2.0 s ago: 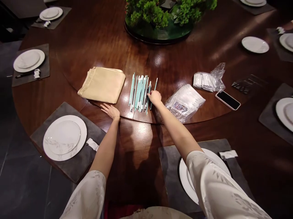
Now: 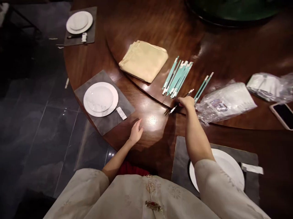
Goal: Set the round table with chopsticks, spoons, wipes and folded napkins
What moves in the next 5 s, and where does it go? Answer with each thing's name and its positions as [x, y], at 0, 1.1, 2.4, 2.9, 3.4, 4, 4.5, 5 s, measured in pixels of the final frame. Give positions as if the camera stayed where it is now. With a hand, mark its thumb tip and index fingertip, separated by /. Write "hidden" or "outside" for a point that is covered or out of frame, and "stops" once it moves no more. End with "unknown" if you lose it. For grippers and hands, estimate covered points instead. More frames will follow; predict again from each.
pair of black chopsticks: [179, 103] [108, 117] stops
clear plastic bag of slim white packets: [269, 86] [269, 86] [268, 88] outside [153, 161] [111, 152] [111, 162] [102, 163]
left hand: [142, 127]/[142, 119] [100, 124]/[101, 121] unknown
right hand: [178, 101]/[178, 103] [108, 115]/[108, 116] outside outside outside outside [86, 209]/[92, 198] outside/[73, 214]

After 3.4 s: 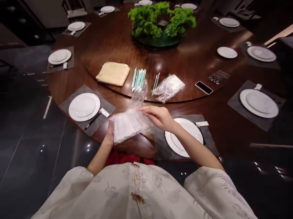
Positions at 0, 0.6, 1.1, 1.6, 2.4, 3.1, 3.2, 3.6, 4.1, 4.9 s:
clear plastic bag of slim white packets: [130, 124] [94, 145] [92, 154] [87, 160] [51, 167] [29, 138] [33, 136] [32, 125] outside [6, 83]
slim white packet: hidden hidden hidden [78, 152] [83, 132] [93, 125] [93, 124] [91, 125] [91, 125] hidden
right hand: [146, 114]/[141, 115] [86, 157]/[84, 155] [84, 154]/[88, 151] [69, 151]/[76, 147] [83, 134]/[86, 132] [89, 129]/[89, 129] [89, 129]/[89, 129] [67, 113]/[71, 114] outside outside

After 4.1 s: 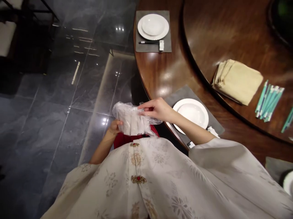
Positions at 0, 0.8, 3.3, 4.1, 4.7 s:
clear plastic bag of slim white packets: [132, 119] [114, 72] [112, 2] outside outside
left hand: [121, 121]/[123, 116] [103, 67]/[105, 63] outside outside outside
right hand: [139, 113]/[136, 109] [117, 35]/[119, 39] outside outside outside

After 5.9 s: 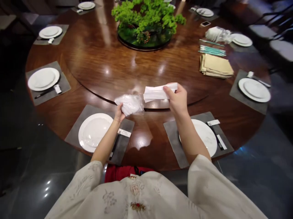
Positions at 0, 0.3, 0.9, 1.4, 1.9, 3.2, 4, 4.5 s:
clear plastic bag of slim white packets: [130, 104] [134, 89] [137, 87] [137, 87] [137, 87] [137, 87] [137, 87] hidden
bunch of slim white packets: [158, 92] [152, 94] [91, 138] [73, 161] [72, 174] outside outside outside
slim white packet: hidden hidden hidden [94, 155] [114, 152] hidden hidden hidden
slim white packet: hidden hidden hidden hidden hidden [33, 99] outside outside
left hand: [124, 101]/[125, 101] [129, 91]/[129, 89] [98, 135]/[99, 131] [80, 159]/[83, 153] [74, 172]/[80, 166] outside outside outside
right hand: [166, 85]/[164, 86] [161, 90]/[157, 90] [102, 143]/[103, 136] [94, 163]/[97, 159] [113, 157]/[114, 157] [40, 96]/[40, 96] outside outside

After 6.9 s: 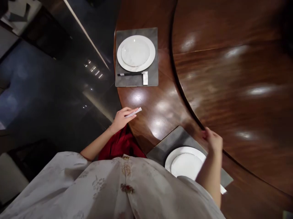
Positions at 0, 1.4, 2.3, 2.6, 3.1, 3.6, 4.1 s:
clear plastic bag of slim white packets: outside outside outside outside outside outside [212, 115]
bunch of slim white packets: [134, 113] [94, 29] hidden hidden hidden hidden hidden
round wooden turntable: hidden [257, 77] [257, 77] [257, 77] [257, 77] outside outside
left hand: [135, 115]/[138, 109] [99, 20]/[104, 35] outside outside outside outside outside

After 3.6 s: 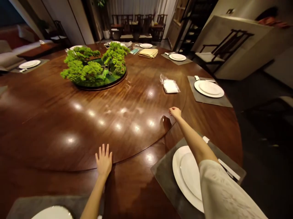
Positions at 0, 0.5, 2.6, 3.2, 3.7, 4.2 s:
clear plastic bag of slim white packets: [170, 86] [164, 97] [108, 123] [104, 119] stops
round wooden turntable: [98, 94] [100, 94] [116, 86] stops
left hand: [111, 152]/[108, 144] [74, 158]/[74, 150] outside unknown
right hand: [170, 109]/[168, 110] [164, 96]/[161, 95] [93, 120]/[92, 122] unknown

